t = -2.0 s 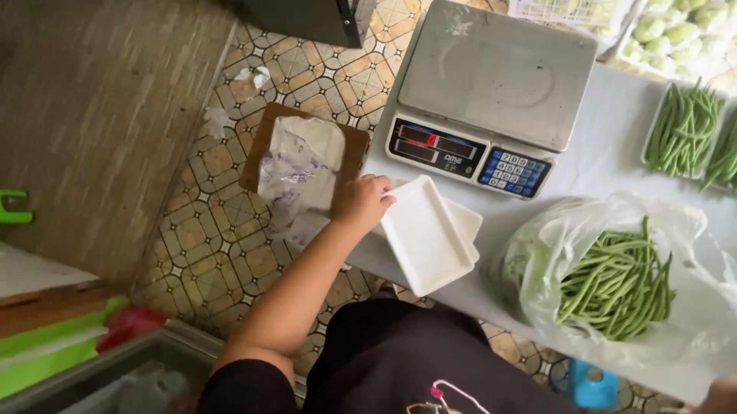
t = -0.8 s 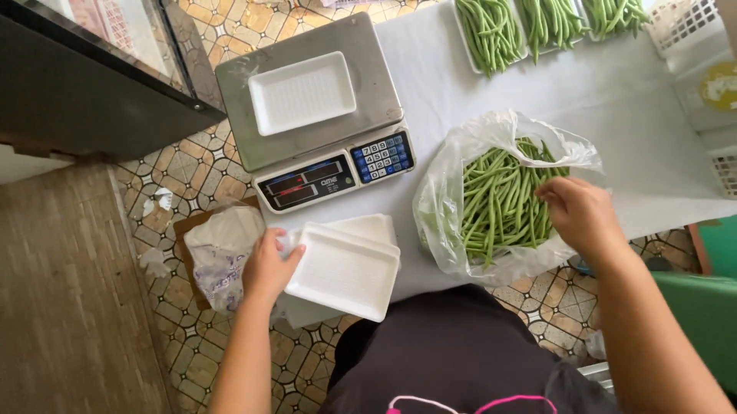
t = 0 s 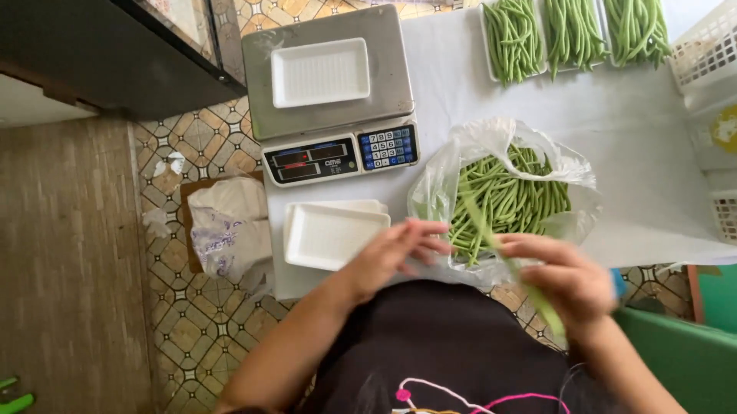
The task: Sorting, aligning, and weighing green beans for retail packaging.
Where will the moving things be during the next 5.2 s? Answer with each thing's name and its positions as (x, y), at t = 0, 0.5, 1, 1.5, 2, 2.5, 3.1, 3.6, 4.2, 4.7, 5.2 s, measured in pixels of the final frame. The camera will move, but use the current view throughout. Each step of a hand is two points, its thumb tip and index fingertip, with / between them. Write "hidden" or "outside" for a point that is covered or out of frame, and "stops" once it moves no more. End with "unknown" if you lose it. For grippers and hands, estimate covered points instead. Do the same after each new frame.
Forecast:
bunch of green beans: (515, 270) (406, 239) (437, 245) (480, 237) (470, 247) (469, 230) (450, 239) (432, 259) (385, 232) (381, 235) (418, 234)
left hand: (403, 217)/(422, 217) (404, 200)/(416, 190) (444, 210)/(453, 207) (484, 207)/(484, 196) (475, 215)/(475, 204) (473, 211)/(475, 200) (452, 210)/(449, 190) (446, 232)/(451, 215) (372, 205)/(379, 199) (370, 208)/(377, 202) (405, 200)/(414, 193)
right hand: (531, 268)/(521, 254) (483, 205)/(499, 207) (500, 210)/(497, 211) (492, 206)/(499, 201) (476, 212)/(484, 213) (469, 212)/(482, 217) (462, 228)/(473, 234) (430, 251)/(445, 252) (522, 211)/(504, 202) (525, 213)/(506, 208) (541, 211)/(530, 197)

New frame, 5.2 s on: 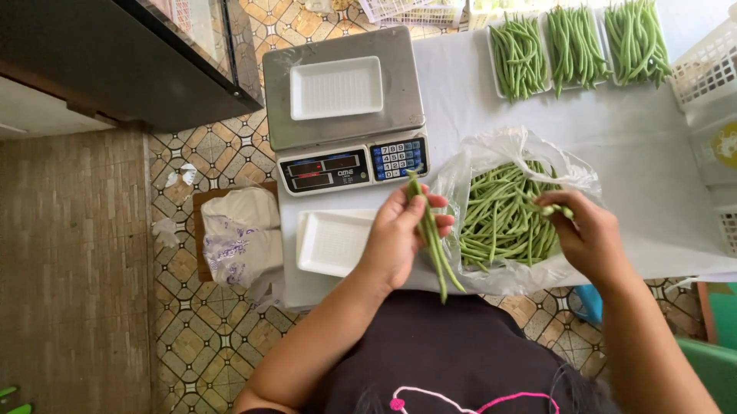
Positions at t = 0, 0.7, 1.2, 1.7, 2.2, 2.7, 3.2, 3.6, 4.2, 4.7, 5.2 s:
bunch of green beans: (432, 233) (463, 233) (442, 213) (453, 233) (442, 231) (448, 230) (431, 225) (439, 231) (479, 230) (443, 225) (427, 221)
left hand: (420, 200)/(429, 194) (455, 199)/(471, 198) (440, 187)/(445, 172) (464, 209)/(466, 195) (452, 209)/(455, 198) (458, 217)/(456, 204) (433, 209)/(442, 201) (437, 206)/(445, 200) (476, 205)/(484, 197) (438, 204)/(442, 188) (422, 197)/(424, 185)
right hand: (551, 217)/(540, 203) (472, 272)/(468, 259) (473, 246)/(451, 248) (466, 186)/(472, 184) (449, 201)/(459, 201) (461, 197)/(463, 194) (493, 211)/(490, 206) (511, 225)/(518, 243) (501, 248)/(504, 252) (493, 230)/(490, 234) (512, 202)/(516, 204)

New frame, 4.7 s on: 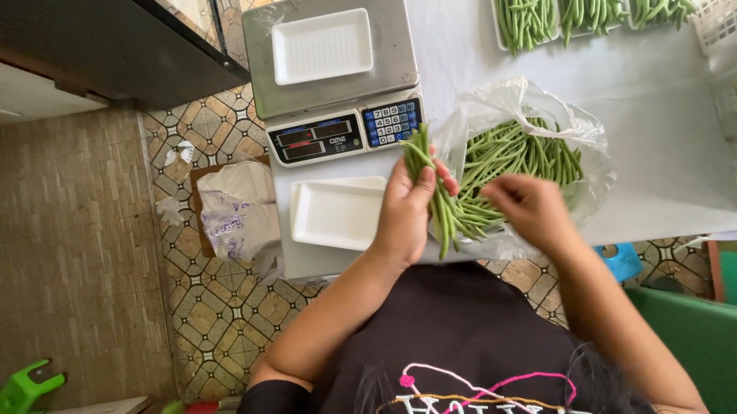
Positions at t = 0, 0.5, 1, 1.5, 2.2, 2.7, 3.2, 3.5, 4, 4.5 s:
bunch of green beans: (434, 190) (417, 186) (451, 184) (467, 180) (430, 176) (391, 168) (399, 172) (429, 181) (455, 203) (456, 192)
left hand: (428, 167)/(433, 150) (411, 160)/(414, 147) (455, 159)/(462, 150) (469, 155)/(475, 139) (428, 151)/(423, 140) (380, 145)/(377, 131) (395, 149)/(393, 136) (429, 155)/(429, 145) (460, 172)/(464, 162) (464, 161)/(464, 152)
right hand: (489, 193)/(486, 198) (511, 165)/(516, 167) (553, 220)/(537, 224) (510, 195)/(502, 188) (460, 173)/(460, 176) (482, 209)/(479, 208) (497, 213)/(502, 205) (534, 189)/(541, 192) (576, 173)/(584, 155) (505, 180)/(524, 180)

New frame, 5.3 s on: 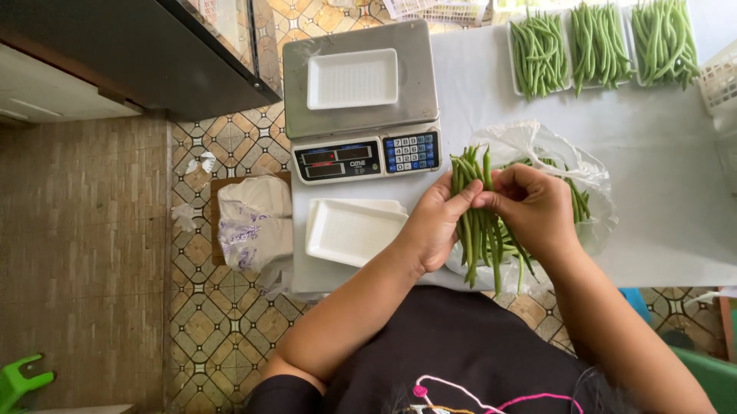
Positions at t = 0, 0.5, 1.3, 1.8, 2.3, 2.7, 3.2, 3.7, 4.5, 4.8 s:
bunch of green beans: (479, 219) (458, 213) (417, 186) (334, 104) (330, 74) (332, 82) (342, 79) (344, 79) (356, 90) (356, 90)
left hand: (479, 178)/(478, 175) (454, 172)/(454, 171) (405, 160)/(403, 155) (329, 84)/(327, 81) (300, 78)/(287, 72) (309, 86)/(307, 63) (335, 93)/(336, 74) (352, 93)/(347, 60) (454, 194)/(462, 176) (462, 195)/(469, 171)
right hand: (473, 199)/(493, 192) (557, 202)/(575, 193) (456, 198)/(442, 195) (340, 129)/(345, 90) (344, 94)/(354, 90) (347, 103)/(356, 93) (348, 96)/(346, 70) (456, 123)/(444, 89) (531, 204)/(515, 192) (541, 210)/(531, 193)

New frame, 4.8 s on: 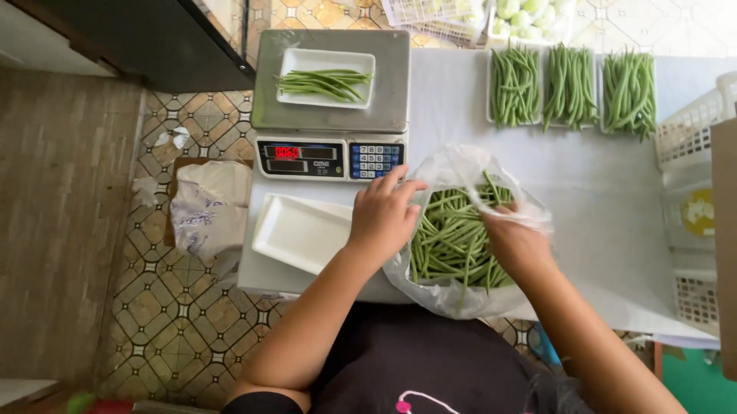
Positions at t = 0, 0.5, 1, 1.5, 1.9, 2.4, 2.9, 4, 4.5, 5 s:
bunch of green beans: hidden (452, 221) (425, 204) (451, 230) (381, 195) (397, 241) (465, 224) (446, 235) (376, 231) (389, 241)
left hand: (411, 210)/(422, 187) (465, 219)/(465, 214) (434, 202)/(440, 198) (445, 201)/(452, 196) (377, 172)/(394, 179) (394, 207)/(403, 211) (462, 201)/(470, 198) (436, 201)/(452, 197) (353, 196)/(369, 197) (370, 200)/(386, 204)
right hand: (492, 236)/(485, 218) (459, 256)/(454, 248) (482, 234)/(474, 222) (452, 221)/(435, 216) (458, 219)/(451, 210) (432, 221)/(444, 233) (469, 221)/(478, 208) (439, 222)/(440, 212) (435, 243)/(439, 234) (450, 234)/(455, 230)

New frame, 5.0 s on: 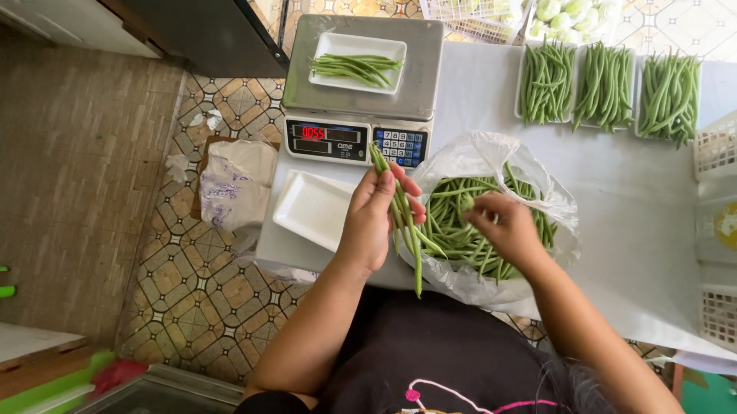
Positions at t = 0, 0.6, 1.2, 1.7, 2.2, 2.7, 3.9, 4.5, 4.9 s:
bunch of green beans: (402, 213) (458, 234) (452, 220) (462, 226) (466, 224) (389, 166) (470, 214) stops
left hand: (387, 172)/(402, 178) (451, 187)/(466, 193) (447, 185)/(460, 180) (465, 201)/(477, 190) (475, 198)/(488, 194) (385, 131)/(401, 129) (476, 185)/(490, 185) (475, 186)/(482, 189) (469, 185)/(480, 182)
right hand: (463, 219)/(469, 215) (485, 280)/(478, 274) (494, 270)/(486, 264) (504, 229)/(479, 225) (475, 184)/(478, 182) (439, 226)/(448, 228) (474, 231)/(482, 211) (467, 215)/(471, 211) (476, 214)/(480, 205)

